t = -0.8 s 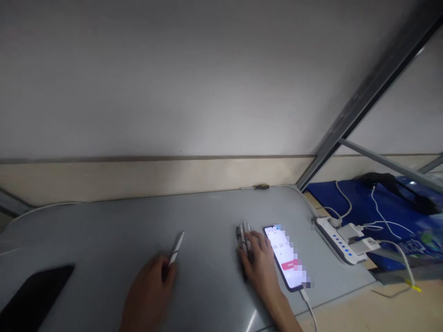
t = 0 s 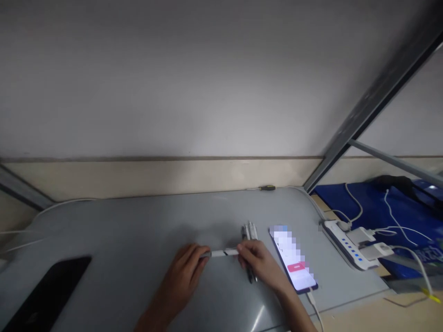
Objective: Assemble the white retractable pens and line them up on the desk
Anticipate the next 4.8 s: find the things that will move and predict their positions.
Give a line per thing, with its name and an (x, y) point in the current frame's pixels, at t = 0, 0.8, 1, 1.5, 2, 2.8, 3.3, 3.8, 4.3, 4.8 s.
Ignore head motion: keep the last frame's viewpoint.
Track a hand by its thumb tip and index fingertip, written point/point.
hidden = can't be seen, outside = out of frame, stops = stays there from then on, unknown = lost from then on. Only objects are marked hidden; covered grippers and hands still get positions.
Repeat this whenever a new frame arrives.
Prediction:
left hand: (206, 257)/(211, 254) (209, 255)/(210, 262) (211, 261)/(213, 260) (209, 259)/(211, 264) (210, 262)/(214, 263) (205, 260)/(216, 250) (202, 258)/(212, 253) (207, 261)/(215, 256) (211, 266)/(216, 266) (210, 265)/(215, 265)
right hand: (236, 244)/(241, 266) (235, 249)/(232, 255) (234, 254)/(233, 249) (234, 251)/(233, 255) (234, 255)/(233, 258) (243, 251)/(237, 251) (251, 248)/(244, 244) (239, 253)/(231, 250) (234, 254)/(233, 267) (235, 262)/(233, 257)

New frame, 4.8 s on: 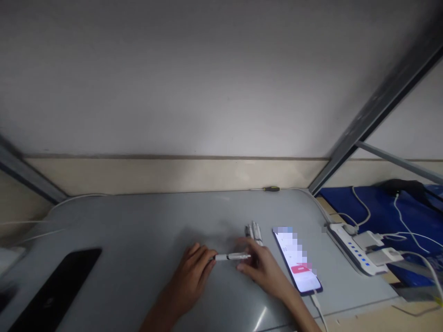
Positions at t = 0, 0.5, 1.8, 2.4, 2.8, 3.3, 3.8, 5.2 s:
white retractable pen: (226, 257) (225, 260) (225, 273) (249, 256) (250, 241) (248, 234) (248, 234) (245, 251)
left hand: (215, 263)/(220, 263) (215, 265)/(220, 264) (208, 268)/(213, 277) (213, 276)/(219, 266) (202, 268)/(205, 270) (204, 266)/(205, 272) stops
right hand: (239, 260)/(238, 256) (240, 260)/(241, 262) (236, 276)/(239, 293) (251, 234)/(243, 236) (251, 217)/(248, 212) (249, 213)/(246, 208) (250, 212)/(248, 209) (236, 231)/(236, 232)

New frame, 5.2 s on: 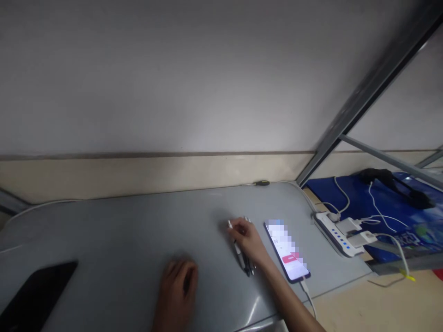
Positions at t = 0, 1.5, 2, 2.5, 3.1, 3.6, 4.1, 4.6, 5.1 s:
bunch of retractable pens: (249, 256) (249, 256) (249, 256) (249, 256) (245, 236) (244, 236) (240, 234) (237, 245) (224, 261)
left hand: (196, 269)/(197, 276) (196, 270)/(197, 276) (196, 269)/(198, 275) (197, 269)/(198, 275) (196, 269)/(198, 273) (197, 269)/(198, 273) (197, 269)/(199, 273) (199, 268)/(202, 268) (227, 256)/(226, 239)
right hand: (228, 229)/(228, 230) (236, 244)/(243, 227) (237, 243)/(242, 229) (241, 243)/(243, 228) (240, 243)/(244, 229) (240, 243)/(244, 224) (243, 247)/(238, 226) (231, 248)/(228, 248) (205, 257)/(208, 255)

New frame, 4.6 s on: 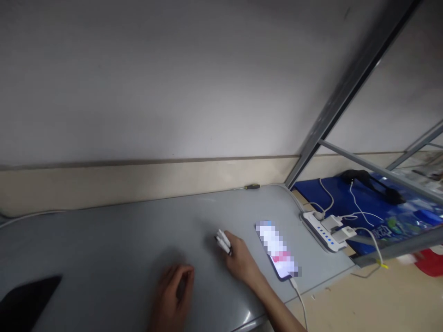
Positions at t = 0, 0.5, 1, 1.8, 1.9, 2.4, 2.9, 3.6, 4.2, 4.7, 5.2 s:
bunch of retractable pens: (226, 245) (214, 259) (212, 260) (193, 277) (189, 279) (176, 271) (177, 269) (177, 272) (177, 280) stops
white retractable pen: hidden hidden hidden (200, 272) (202, 269) (212, 273) (232, 273) (231, 237) (220, 228) (216, 228) (209, 227)
left hand: (192, 274)/(194, 274) (219, 259)/(218, 242) (226, 257)/(221, 256) (210, 238)/(202, 249) (206, 237)/(199, 245) (184, 234)/(182, 233) (178, 237)/(175, 230) (185, 251)/(191, 234) (193, 228)/(197, 217) (207, 237)/(209, 234) (199, 232)/(202, 231)
right hand: (224, 251)/(220, 252) (197, 261)/(200, 260) (197, 263)/(198, 267) (202, 268)/(200, 261) (205, 267)/(202, 263) (214, 272)/(213, 267) (232, 272)/(233, 268) (232, 234)/(232, 232) (221, 224)/(223, 215) (219, 226)/(222, 220) (222, 223)/(224, 235)

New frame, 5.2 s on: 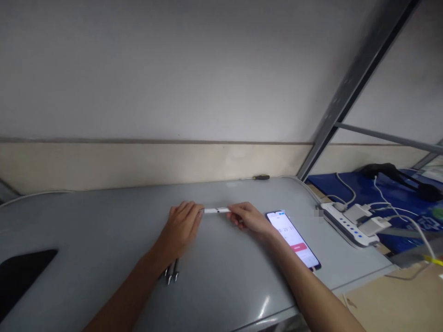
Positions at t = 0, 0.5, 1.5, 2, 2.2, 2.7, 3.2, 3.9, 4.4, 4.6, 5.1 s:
white retractable pen: (213, 211) (211, 212) (216, 219) (214, 220) (214, 221) (217, 214) (213, 213) (215, 210) (214, 209) (215, 213) (214, 220)
left hand: (202, 214)/(205, 216) (194, 216)/(198, 224) (208, 221)/(207, 227) (208, 221)/(208, 229) (209, 222)/(209, 227) (204, 219)/(214, 215) (203, 216)/(211, 213) (202, 216)/(208, 213) (200, 215)/(206, 213) (203, 217)/(209, 216) (210, 223)/(211, 227)
right hand: (227, 206)/(229, 221) (224, 213)/(222, 216) (223, 221)/(220, 217) (220, 222)/(216, 219) (222, 221)/(218, 222) (230, 214)/(224, 213) (236, 201)/(231, 200) (230, 212)/(221, 209) (229, 212)/(221, 208) (227, 214)/(219, 209) (221, 221)/(217, 221)

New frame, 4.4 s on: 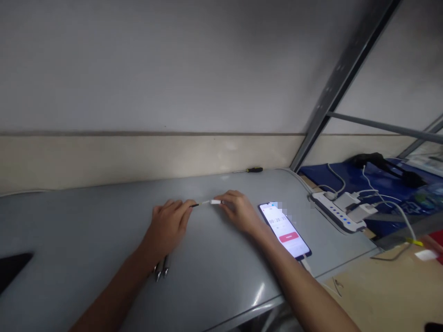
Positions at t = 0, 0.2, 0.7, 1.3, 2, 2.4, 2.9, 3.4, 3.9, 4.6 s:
white retractable pen: (205, 203) (206, 207) (205, 215) (207, 210) (208, 212) (207, 210) (205, 212) (235, 206) (238, 211) (239, 209)
left hand: (190, 210)/(197, 207) (193, 212)/(200, 210) (201, 218)/(202, 222) (197, 214)/(200, 218) (197, 214)/(201, 216) (197, 215)/(200, 218) (194, 214)/(194, 224) (201, 220)/(199, 212) (187, 221)/(188, 211) (183, 217)/(187, 211)
right hand: (220, 205)/(212, 202) (218, 207)/(210, 203) (212, 215)/(208, 215) (215, 209)/(216, 207) (219, 205)/(222, 213) (217, 211)/(219, 212) (216, 211)/(219, 220) (234, 185)/(230, 187) (234, 185)/(234, 184) (236, 184)/(237, 184)

